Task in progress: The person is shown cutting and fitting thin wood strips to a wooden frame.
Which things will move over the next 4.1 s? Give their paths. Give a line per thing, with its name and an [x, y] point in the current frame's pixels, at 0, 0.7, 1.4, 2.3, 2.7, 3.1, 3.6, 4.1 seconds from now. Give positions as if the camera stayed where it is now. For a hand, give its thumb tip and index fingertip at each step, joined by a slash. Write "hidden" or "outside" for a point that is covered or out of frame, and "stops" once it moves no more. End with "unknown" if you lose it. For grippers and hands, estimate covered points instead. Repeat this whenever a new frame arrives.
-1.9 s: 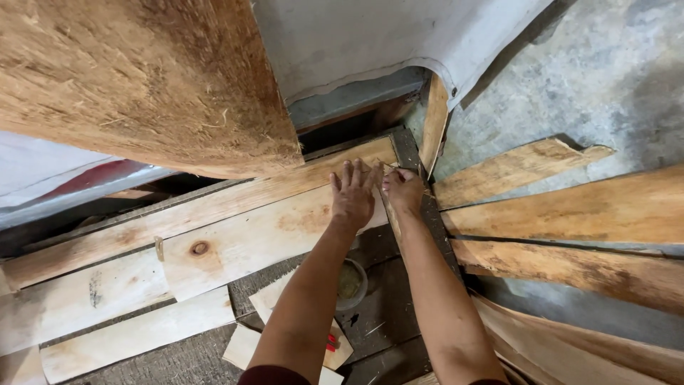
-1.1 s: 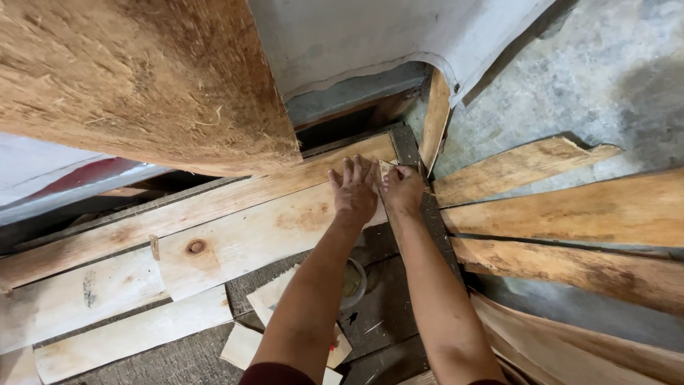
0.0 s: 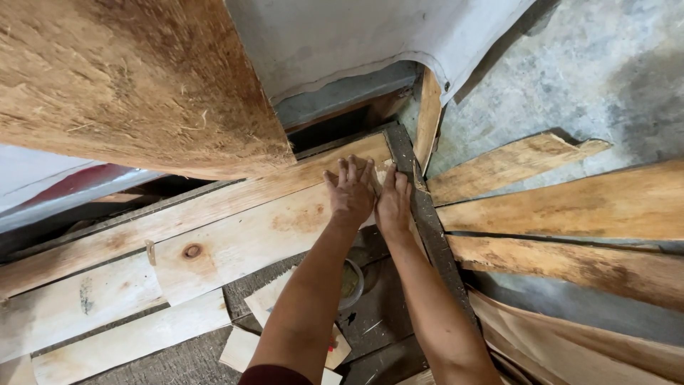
long narrow mottled veneer strip: [424, 255] [429, 252] [430, 253] [416, 271] [418, 273] hidden hidden hidden
left hand: [371, 193]/[369, 158] [371, 188]/[373, 156] [369, 190]/[354, 151] [368, 191]/[359, 160] stops
right hand: [385, 189]/[395, 164] [382, 194]/[390, 162] [383, 192]/[392, 160] [384, 188]/[366, 156] [390, 185]/[381, 151] [384, 191]/[391, 162] [369, 188]/[382, 162] [374, 185]/[387, 150]

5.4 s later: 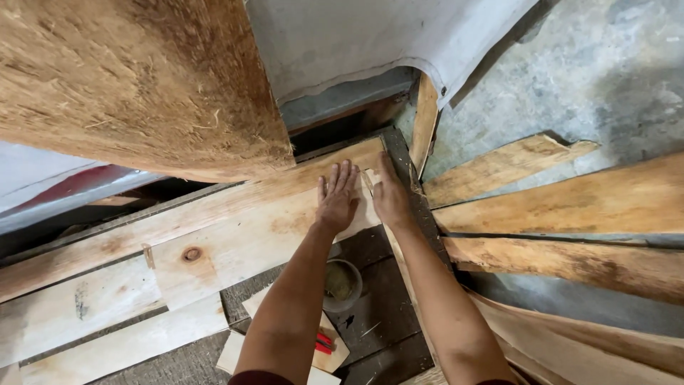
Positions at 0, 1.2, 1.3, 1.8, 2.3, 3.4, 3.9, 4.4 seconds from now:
left hand: [357, 199]/[355, 164] [353, 201]/[356, 163] [353, 202]/[355, 163] [353, 202]/[354, 163] [355, 203]/[355, 165] [286, 281]/[285, 266] [301, 359]/[295, 341] [317, 376]/[311, 357]
right hand: [379, 182]/[386, 150] [398, 250]/[416, 224] [399, 249]/[416, 223] [378, 210]/[387, 184] [376, 217]/[374, 206] [384, 262]/[386, 254] [376, 329]/[373, 313] [375, 345]/[374, 328]

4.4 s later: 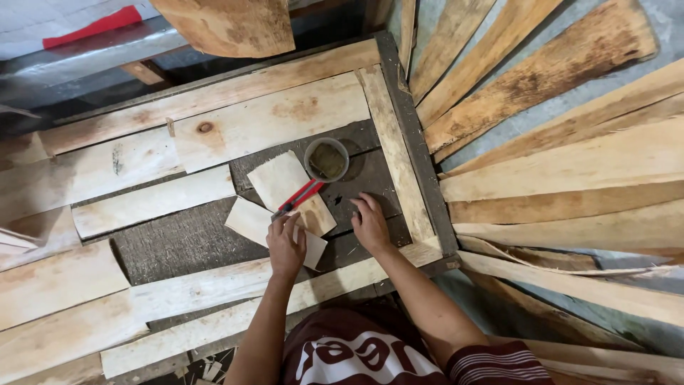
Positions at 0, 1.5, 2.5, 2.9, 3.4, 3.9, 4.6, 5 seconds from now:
short narrow pale veneer strip: [154, 202] [154, 202] [154, 202] [154, 202] [154, 202] [154, 202] [154, 202] [153, 224]
left hand: [301, 230]/[297, 213] [256, 252]/[230, 241] [159, 275]/[149, 260] [162, 270]/[150, 248] [152, 266]/[132, 244] stops
right hand: [354, 213]/[354, 199] [324, 220]/[324, 205] [236, 234]/[241, 224] [196, 255]/[197, 245] [192, 235]/[195, 220] [196, 222]/[198, 200] [199, 215]/[205, 197] [203, 212]/[209, 195]

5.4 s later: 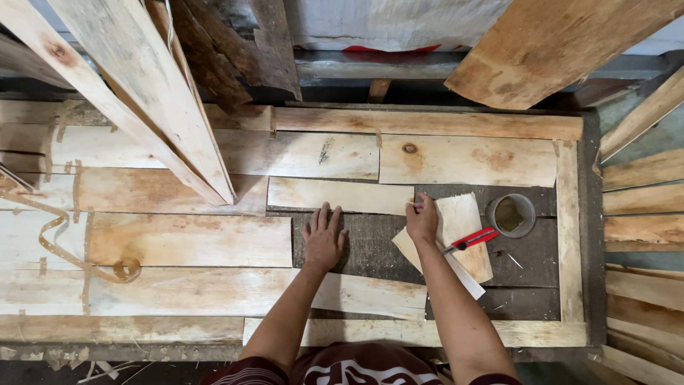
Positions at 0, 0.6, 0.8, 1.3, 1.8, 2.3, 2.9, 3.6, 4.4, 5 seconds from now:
left hand: [344, 231]/[337, 206] [344, 229]/[338, 204] [344, 230]/[338, 204] [347, 228]/[340, 202] [347, 220]/[340, 193] [355, 205]/[347, 180] [356, 196]/[347, 174] [364, 189]/[352, 166] [379, 175]/[367, 151] [397, 166]/[390, 139]
right hand: [407, 204]/[418, 193] [408, 204]/[416, 193] [409, 202]/[416, 191] [412, 201]/[419, 189] [411, 189]/[417, 175] [386, 179]/[391, 159] [389, 173]/[398, 152] [433, 152]/[461, 135] [433, 151]/[462, 135] [432, 156]/[468, 127]

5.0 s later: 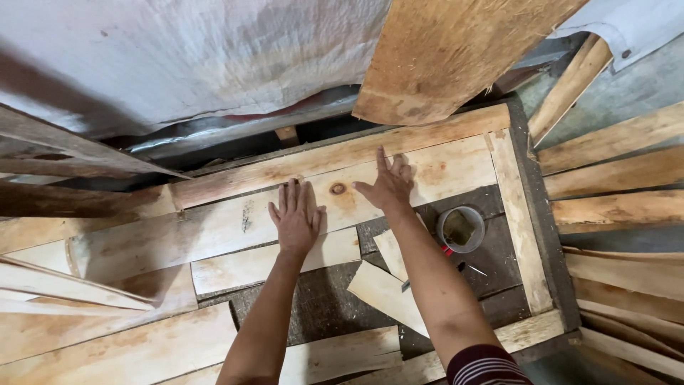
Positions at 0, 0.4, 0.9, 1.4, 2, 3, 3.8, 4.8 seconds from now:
left hand: [321, 208]/[305, 182] [315, 250]/[297, 226] [317, 275]/[299, 241] [324, 272]/[299, 238] [330, 257]/[311, 226] [324, 237]/[318, 215] [339, 216]/[338, 188] [327, 216]/[331, 192]

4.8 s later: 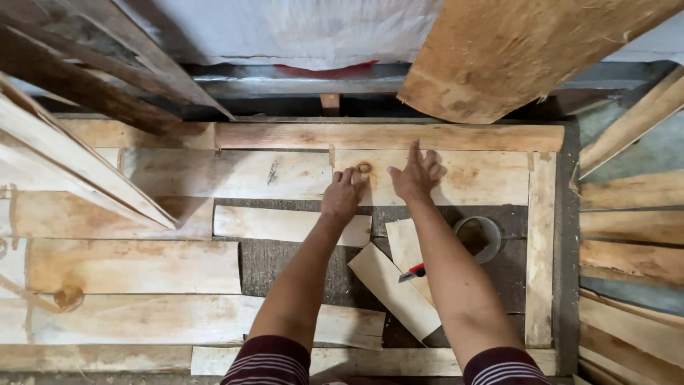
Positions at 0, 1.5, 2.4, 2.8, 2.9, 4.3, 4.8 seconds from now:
red utility knife: [420, 271] [424, 273] [388, 200] [402, 203] stops
right hand: [388, 171]/[418, 140] [429, 281]/[424, 266] [398, 197]/[398, 180] [426, 147]/[451, 124] stops

